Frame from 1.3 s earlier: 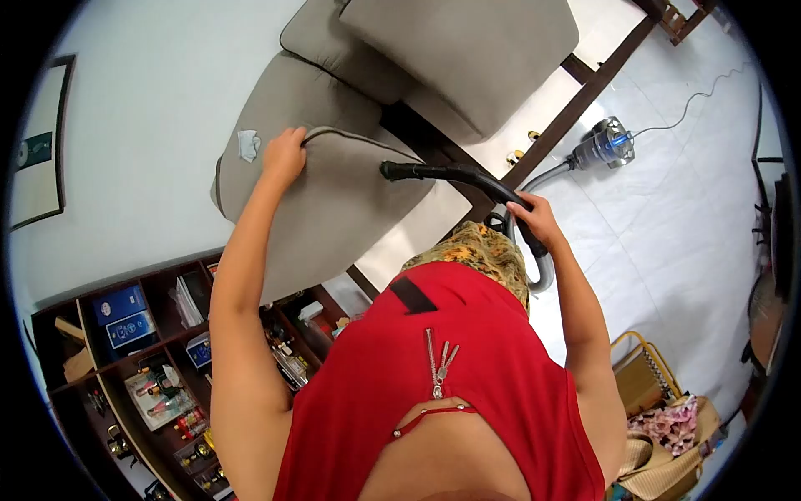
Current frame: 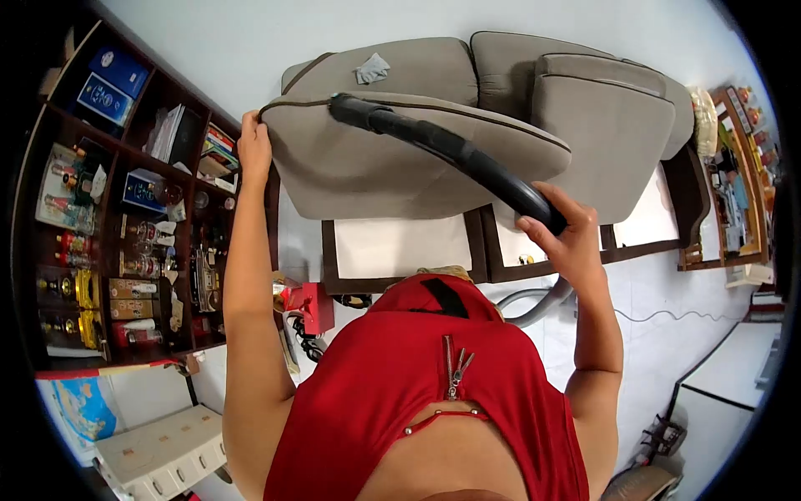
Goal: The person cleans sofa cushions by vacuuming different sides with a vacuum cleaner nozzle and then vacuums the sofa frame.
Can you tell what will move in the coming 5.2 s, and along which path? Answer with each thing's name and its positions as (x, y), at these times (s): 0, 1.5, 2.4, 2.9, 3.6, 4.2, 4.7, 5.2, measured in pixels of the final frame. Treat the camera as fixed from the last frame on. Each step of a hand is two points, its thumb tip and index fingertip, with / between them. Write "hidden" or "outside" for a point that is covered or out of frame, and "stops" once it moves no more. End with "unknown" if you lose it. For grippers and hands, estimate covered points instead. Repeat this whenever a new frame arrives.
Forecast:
large gray sofa seat cushion: (398, 160) (398, 199) (401, 181) (416, 183) (393, 173) (361, 160) (361, 150) (363, 159)
black vacuum wand with brush nozzle and hose: (466, 157) (485, 111) (604, 194) (576, 171) (477, 198) (493, 187) (477, 168) (507, 151)
left hand: (262, 121)/(260, 119) (273, 168)/(274, 158) (285, 133)/(252, 130) (296, 123)/(260, 116) (271, 114)/(249, 110) (307, 120)/(302, 111) (322, 108)/(314, 96) (325, 134)/(309, 110)
right hand: (517, 219)/(531, 190) (614, 171)/(609, 180) (660, 255)/(659, 252) (635, 228)/(637, 237) (515, 256)/(533, 227) (537, 259)/(554, 233) (502, 227)/(522, 209) (550, 238)/(560, 235)

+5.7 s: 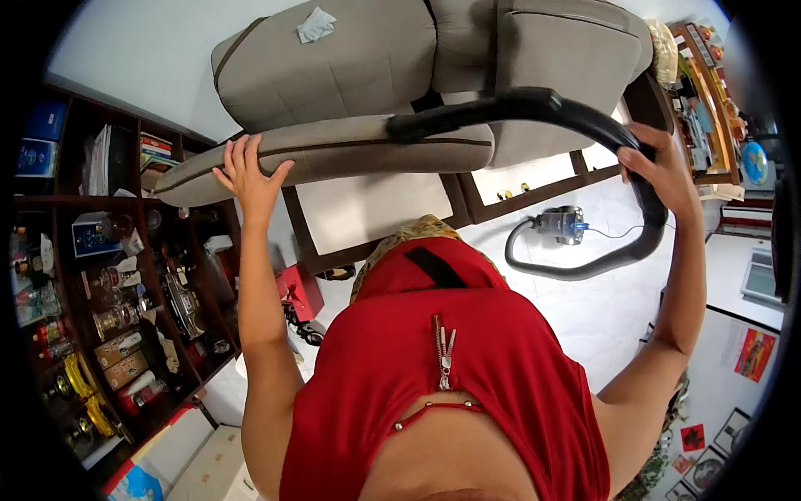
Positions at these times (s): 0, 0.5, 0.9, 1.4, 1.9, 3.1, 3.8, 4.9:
large gray sofa seat cushion: (332, 153) (336, 131) (353, 117) (357, 114) (356, 115) (369, 146) (367, 167) (370, 174)
black vacuum wand with brush nozzle and hose: (536, 105) (610, 143) (568, 139) (549, 150) (551, 153) (524, 177) (522, 170) (525, 165)
left hand: (289, 164)/(258, 137) (273, 135)/(250, 111) (311, 102)/(302, 73) (295, 80)/(290, 55) (293, 85)/(287, 61) (295, 156)/(279, 132) (293, 186)/(285, 161) (300, 196)/(294, 169)
right hand: (617, 151)/(620, 157) (654, 209)/(648, 208) (593, 197)/(585, 194) (565, 198)/(557, 195) (571, 196)/(561, 203) (549, 206)/(543, 212) (549, 195)/(545, 203) (559, 187)/(548, 192)

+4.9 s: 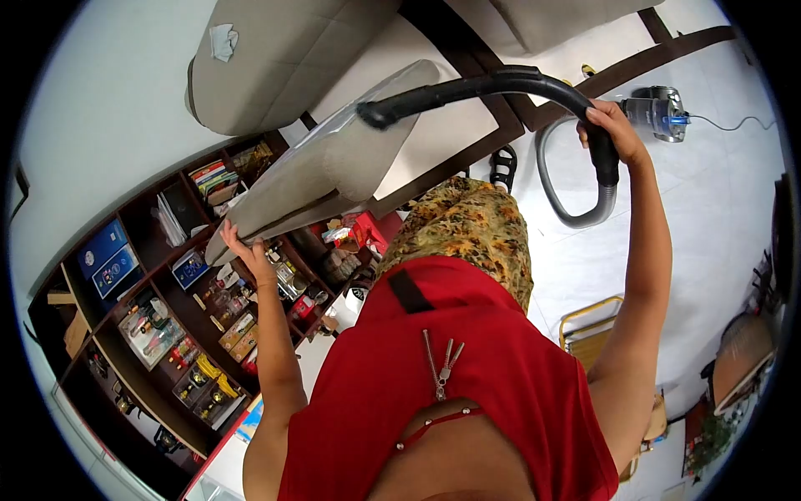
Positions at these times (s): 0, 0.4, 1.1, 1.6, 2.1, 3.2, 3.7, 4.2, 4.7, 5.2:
large gray sofa seat cushion: (323, 169) (323, 172) (331, 163) (339, 152) (308, 122) (307, 109) (319, 133) (333, 150) (341, 164) (342, 167)
black vacuum wand with brush nozzle and hose: (516, 80) (526, 68) (505, 67) (494, 63) (508, 102) (492, 85) (503, 76) (488, 62) (486, 49) (475, 41)
left hand: (258, 238)/(238, 226) (261, 241)/(242, 232) (261, 241)/(243, 230) (252, 233)/(234, 220) (224, 198)/(203, 186) (213, 181)/(197, 170) (238, 208)/(211, 202) (253, 233)/(228, 221) (262, 240)/(243, 232) (279, 241)/(251, 235)
right hand: (586, 109)/(574, 116) (603, 110)/(587, 113) (555, 90)/(556, 102) (514, 80)/(522, 89) (556, 139)/(550, 145) (507, 107)/(507, 120) (540, 99)/(536, 111) (510, 80)/(511, 91) (526, 64)/(529, 77) (499, 50)/(504, 63)

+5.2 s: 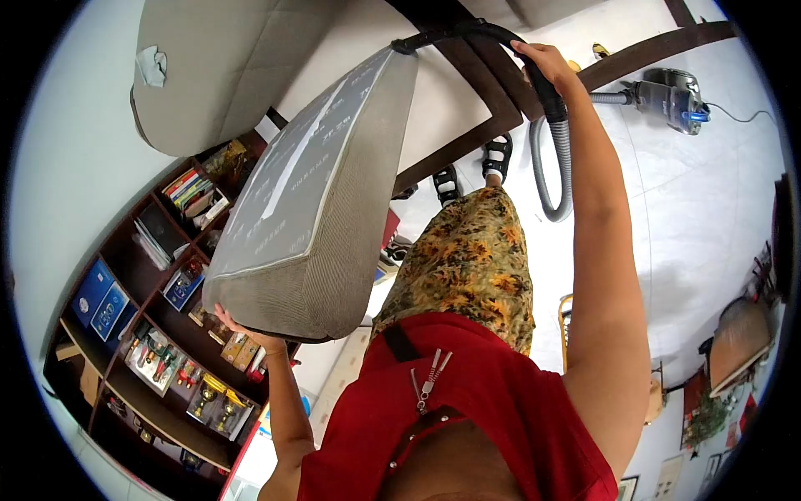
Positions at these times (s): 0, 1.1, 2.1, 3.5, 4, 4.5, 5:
large gray sofa seat cushion: (315, 207) (273, 168) (222, 152) (185, 158) (181, 197) (185, 206) (183, 210)
black vacuum wand with brush nozzle and hose: (478, 29) (473, 71) (449, 184) (153, 326) (231, 347) (167, 364) (194, 315)
left hand: (260, 308)/(228, 307) (191, 292)/(167, 268) (143, 195)/(125, 189) (134, 151)/(100, 148) (141, 184)/(105, 184) (144, 189)/(107, 189) (149, 198)/(110, 196)
right hand: (512, 44)/(515, 59) (493, 89)/(502, 96) (517, 301)/(525, 265) (308, 397)/(328, 380) (320, 397)/(344, 394) (265, 388)/(237, 404) (296, 350)/(271, 364)

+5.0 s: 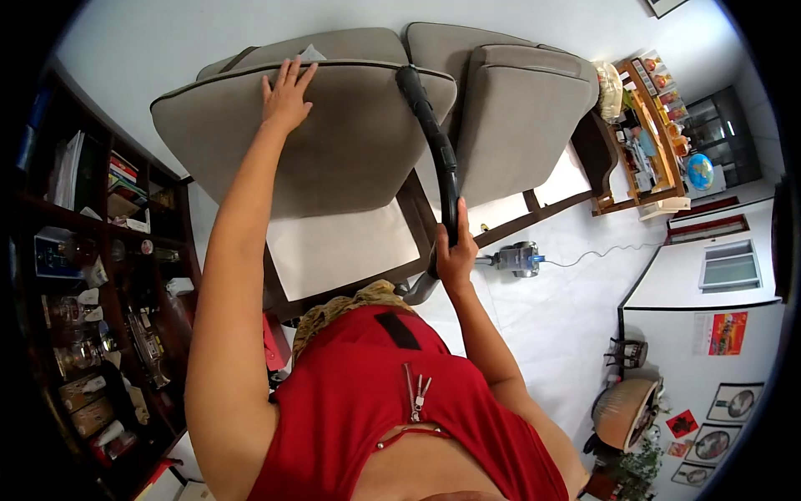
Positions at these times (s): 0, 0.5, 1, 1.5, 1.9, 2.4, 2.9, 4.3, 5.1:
large gray sofa seat cushion: (313, 138) (308, 125) (295, 128) stops
black vacuum wand with brush nozzle and hose: (442, 153) (415, 194) (394, 62) (384, 122) (383, 163) (367, 73) (365, 139) (346, 151) (314, 75)
left hand: (308, 103)/(315, 65) (305, 138)/(294, 108) (394, 173)/(389, 161) (397, 221)/(390, 216) (409, 252)/(399, 238) (390, 161)/(371, 149) (396, 226)/(385, 220) (377, 227)/(375, 219) (356, 160)/(340, 145)
right hand: (441, 227)/(462, 201) (424, 240)/(438, 214) (392, 98)/(410, 76) (386, 167)/(399, 141) (391, 207)/(403, 181) (364, 104)/(382, 78) (370, 185)/(380, 156) (352, 198)/(359, 170) (317, 116)/(328, 83)

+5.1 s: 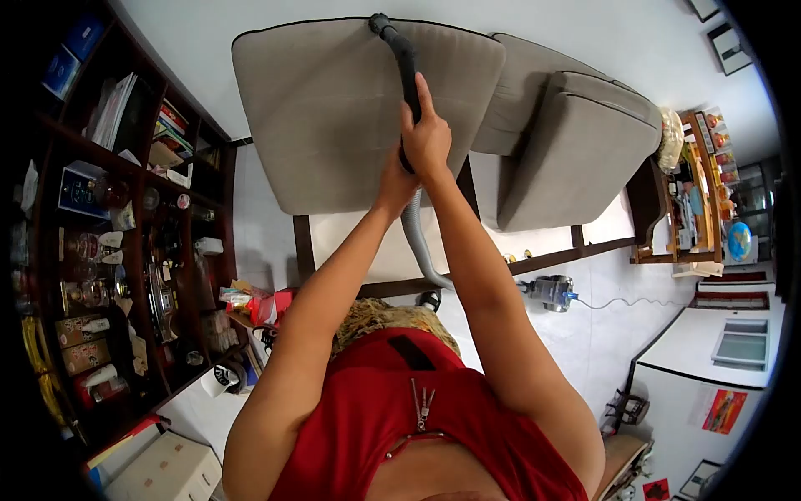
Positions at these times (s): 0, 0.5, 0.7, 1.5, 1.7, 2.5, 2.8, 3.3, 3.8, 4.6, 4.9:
black vacuum wand with brush nozzle and hose: (407, 65) (404, 130) (404, 154) (386, 91) (383, 128) (370, 60) (371, 102) (383, 179) (357, 62) (374, 175) (360, 108)
left hand: (435, 165)/(419, 145) (429, 224)/(419, 209) (432, 245)/(419, 228) (417, 183)/(404, 161) (411, 218)/(403, 197) (416, 153)/(403, 135) (412, 200)/(393, 171) (420, 253)/(404, 231) (403, 151)/(380, 121) (417, 253)/(394, 231) (407, 213)/(383, 183)
right hand: (404, 109)/(421, 77) (405, 184)/(419, 153) (408, 204)/(421, 176) (385, 144)/(401, 109) (388, 185)/(400, 154) (373, 102)/(386, 67) (378, 158)/(387, 122) (389, 216)/(397, 186) (359, 104)/(370, 68) (382, 215)/(389, 183) (370, 166)/(382, 126)

